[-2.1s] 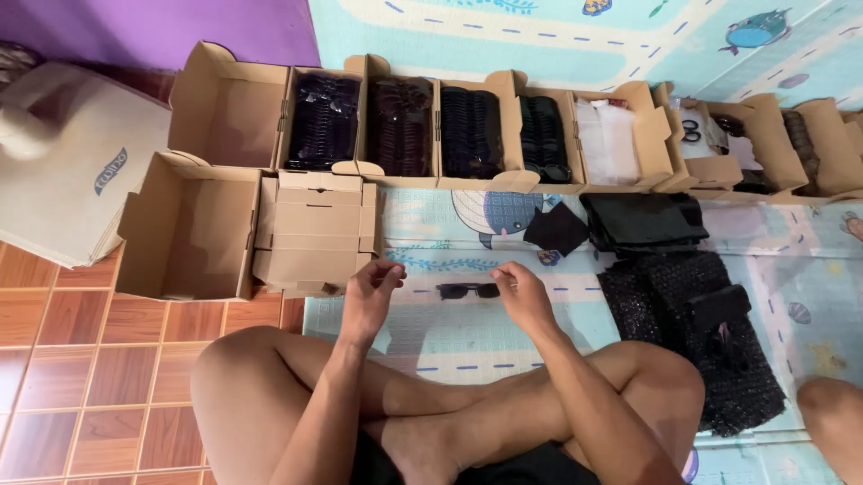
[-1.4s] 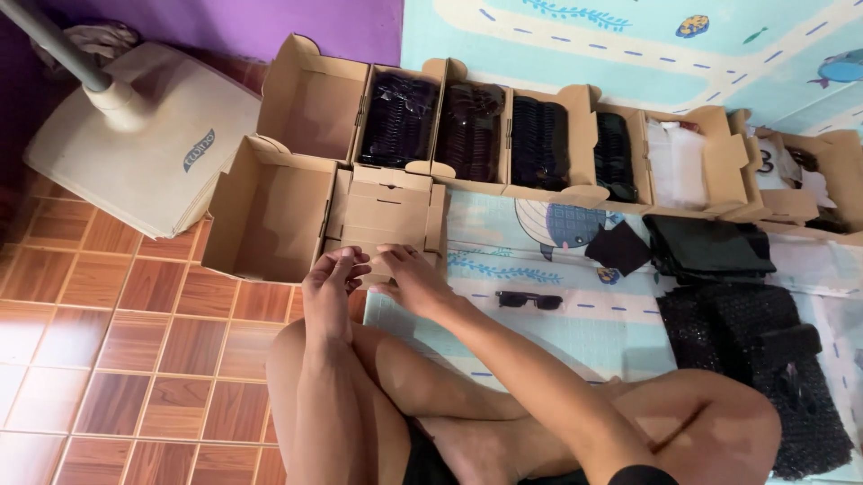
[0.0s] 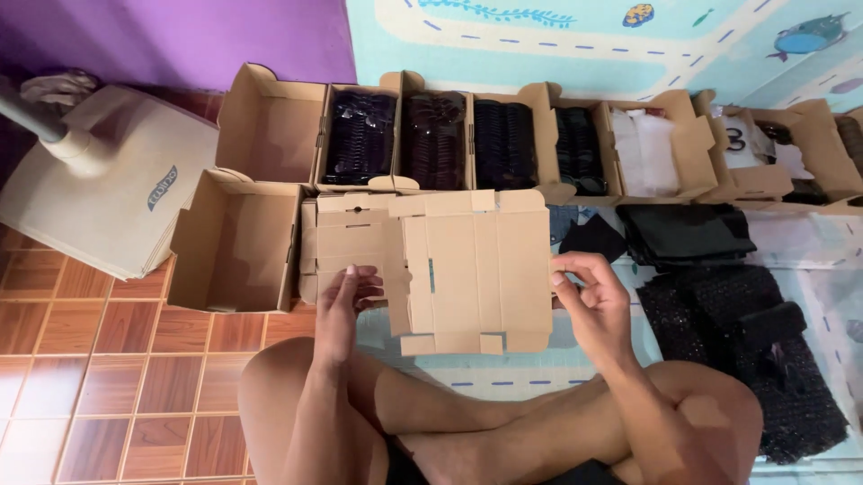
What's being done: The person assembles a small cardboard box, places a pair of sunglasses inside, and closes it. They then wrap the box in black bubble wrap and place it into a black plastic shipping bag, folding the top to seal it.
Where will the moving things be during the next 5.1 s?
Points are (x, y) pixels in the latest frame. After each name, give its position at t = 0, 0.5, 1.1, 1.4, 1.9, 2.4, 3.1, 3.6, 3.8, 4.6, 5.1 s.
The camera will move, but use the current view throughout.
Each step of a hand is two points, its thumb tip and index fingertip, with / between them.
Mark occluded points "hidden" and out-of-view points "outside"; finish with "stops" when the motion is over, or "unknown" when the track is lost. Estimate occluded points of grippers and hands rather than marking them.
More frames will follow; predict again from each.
small brown cardboard box: (472, 273) (506, 342) (458, 285) (466, 291) (484, 268) (478, 278) (479, 278) (478, 271) (469, 271) (505, 304) (502, 310)
left hand: (352, 267)/(376, 270) (379, 261)/(455, 281) (410, 277)/(418, 277) (419, 281)/(426, 286) (395, 280)/(416, 251) (439, 294)/(416, 249) (454, 316)/(437, 268) (446, 312)/(435, 280) (438, 308)/(427, 280) (479, 309)/(471, 289) (486, 308)/(478, 301)
right hand: (558, 276)/(559, 260) (581, 287)/(579, 276) (546, 315)/(539, 273) (537, 322)/(536, 296) (568, 271)/(563, 273) (550, 297)/(554, 254) (528, 303)/(543, 257) (526, 303)/(537, 264) (509, 328)/(527, 261) (496, 307)/(500, 329) (492, 307)/(492, 334)

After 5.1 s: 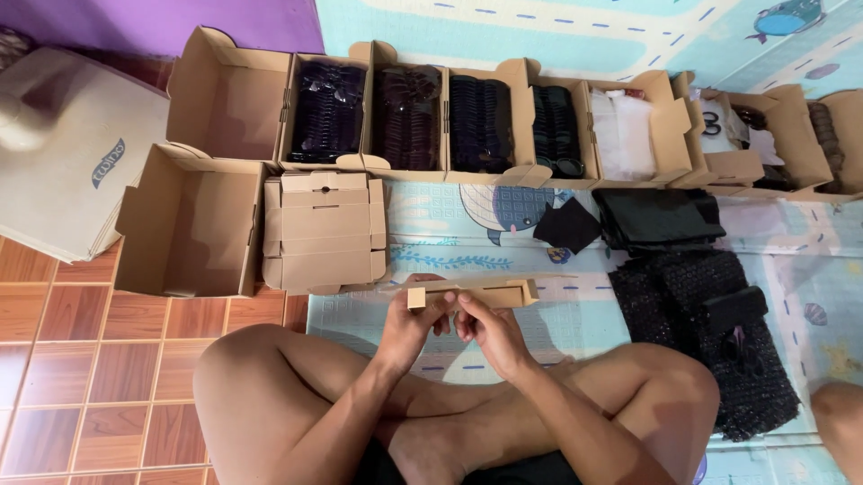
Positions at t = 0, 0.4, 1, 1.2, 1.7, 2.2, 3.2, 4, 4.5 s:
small brown cardboard box: (472, 295) (461, 272) (464, 266) (460, 269) (465, 284) (466, 302) (374, 267) (393, 275) (443, 296)
dark sunglasses in a clear sleeve: (480, 289) (480, 289) (480, 289) (480, 289) (480, 289) (480, 289) (480, 289) (487, 271) (450, 298)
left hand: (453, 294)/(447, 286) (447, 298)/(443, 299) (398, 255)/(436, 270) (403, 250)/(431, 266) (405, 264)/(429, 263) (409, 275)/(438, 274) (320, 274)/(344, 264) (350, 262)/(367, 268) (396, 270)/(407, 267)
right hand: (460, 293)/(460, 320) (464, 295)/(452, 318) (522, 258)/(499, 256) (503, 266)/(496, 264) (525, 251)/(509, 260) (520, 269)/(512, 265) (506, 266)/(504, 261) (504, 270)/(503, 270) (479, 291)/(467, 288)

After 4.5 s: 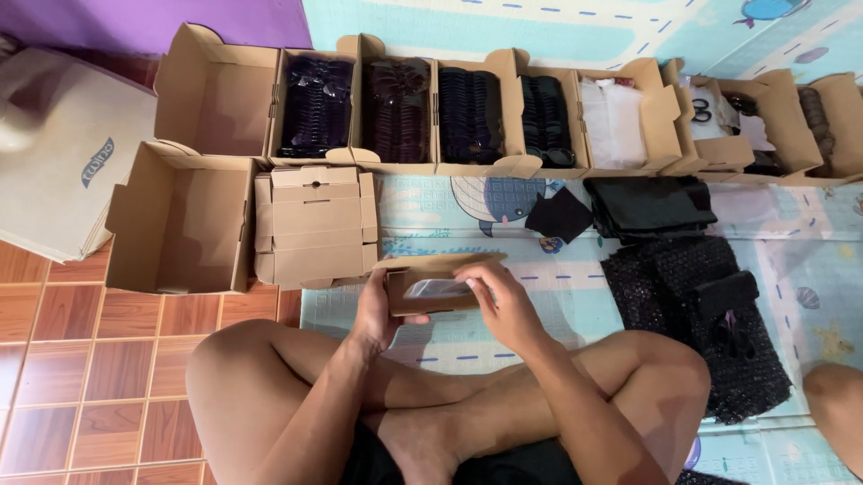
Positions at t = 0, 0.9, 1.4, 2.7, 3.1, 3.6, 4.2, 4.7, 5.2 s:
small brown cardboard box: (434, 287) (451, 269) (449, 260) (457, 270) (454, 268) (453, 265) (427, 264) (435, 271) (446, 274)
dark sunglasses in a clear sleeve: (440, 288) (452, 283) (452, 278) (456, 278) (453, 270) hidden hidden hidden hidden
left hand: (387, 262)/(399, 259) (420, 264)/(423, 251) (411, 264)/(414, 258) (377, 246)/(416, 243) (396, 256)/(406, 241) (403, 246)/(413, 241) (417, 221)/(418, 204) (423, 245)/(419, 220) (469, 304)/(435, 232)
right hand: (468, 281)/(457, 278) (495, 259)/(489, 247) (495, 258)/(489, 258) (526, 242)/(496, 240) (508, 252)/(502, 234) (498, 254)/(499, 247) (445, 274)/(444, 272) (445, 277)/(450, 275) (449, 284)/(458, 280)

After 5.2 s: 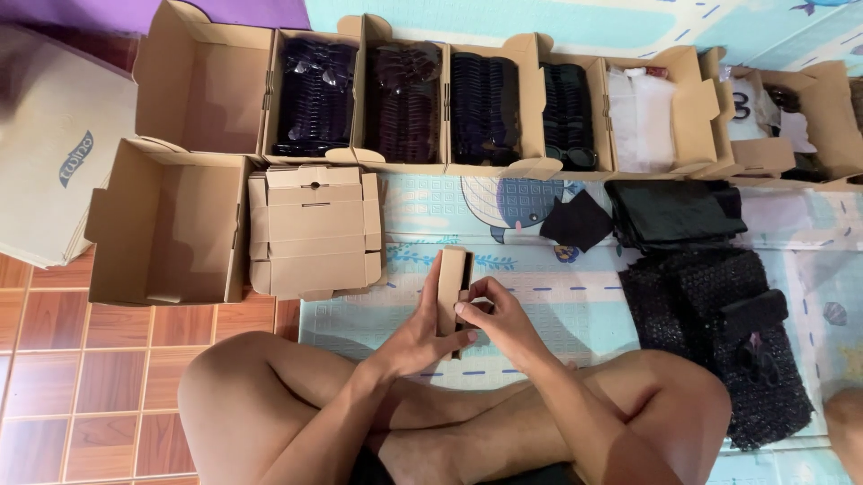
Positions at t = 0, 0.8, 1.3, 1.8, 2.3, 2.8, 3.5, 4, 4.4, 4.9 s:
small brown cardboard box: (454, 299) (469, 319) (468, 326) (461, 334) (436, 287) (470, 272) (469, 267) (466, 269) (495, 273) (495, 273)
left hand: (480, 343)/(443, 253) (458, 323)/(460, 306) (468, 340)/(465, 321) (473, 334)/(463, 324) (426, 278)/(406, 245) (432, 284)/(421, 263) (426, 285)/(421, 272) (424, 281)/(418, 268) (422, 279)/(417, 271) (446, 319)/(449, 314)
right hand: (456, 306)/(466, 300) (472, 300)/(483, 286) (473, 288)/(467, 287) (482, 288)/(474, 272) (459, 314)/(476, 282) (511, 256)/(526, 250) (496, 270)/(514, 258) (492, 274)/(512, 267) (514, 267)/(525, 267) (725, 323)/(705, 321)

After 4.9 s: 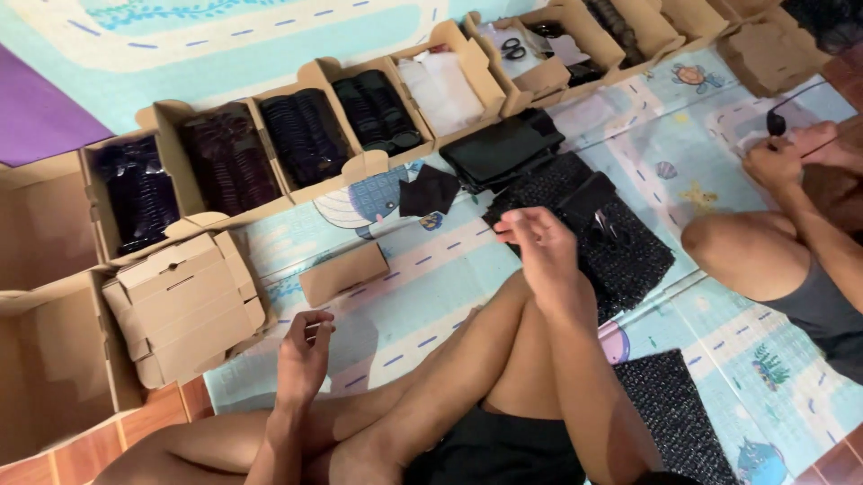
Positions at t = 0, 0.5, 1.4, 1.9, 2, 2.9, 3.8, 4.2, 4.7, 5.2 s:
small brown cardboard box: (344, 273) (344, 273) (344, 273) (344, 273) (344, 273) (359, 261) (380, 234) (362, 287) (341, 311) (342, 314)
black bubble wrap sheet: (593, 229) (593, 229) (533, 198) (363, 300) (346, 315) (326, 288) (323, 278) (329, 273) stops
left hand: (323, 325)/(329, 320) (514, 231)/(513, 231) (486, 174)/(481, 167) (307, 265)/(310, 264) (303, 269)/(304, 267) (273, 267)/(275, 267) (332, 305)/(333, 277) (334, 300)/(333, 267) (311, 308)/(305, 314) (312, 312)/(310, 314)
right hand: (513, 215)/(506, 220) (588, 237)/(613, 222) (612, 244)/(628, 233) (539, 203)/(541, 194) (463, 215)/(465, 205) (366, 255)/(351, 240) (410, 255)/(406, 216) (395, 292)/(375, 262) (370, 318)/(352, 283) (362, 325)/(355, 289)

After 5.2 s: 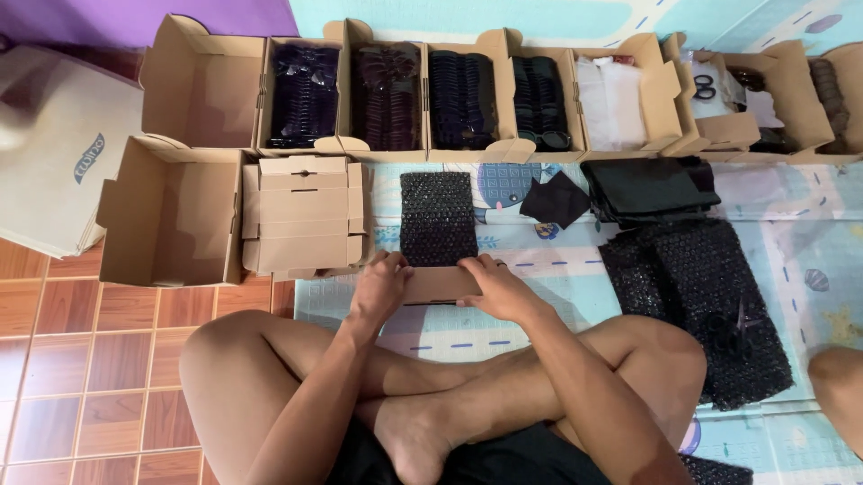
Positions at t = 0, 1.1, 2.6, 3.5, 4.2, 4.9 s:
small brown cardboard box: (440, 284) (440, 288) (445, 274) (443, 241) (443, 253) (442, 264)
black bubble wrap sheet: (438, 233) (439, 236) (438, 231) (438, 215) (440, 231) (439, 243)
left hand: (410, 269)/(406, 269) (434, 300)/(434, 286) (429, 288)/(438, 264) (421, 256)/(420, 229) (421, 255)/(416, 238) (415, 254)/(410, 248)
right hand: (459, 303)/(462, 267) (459, 298)/(432, 268) (456, 296)/(448, 265) (463, 241)/(463, 223) (466, 239)/(465, 228) (468, 241)/(467, 242)

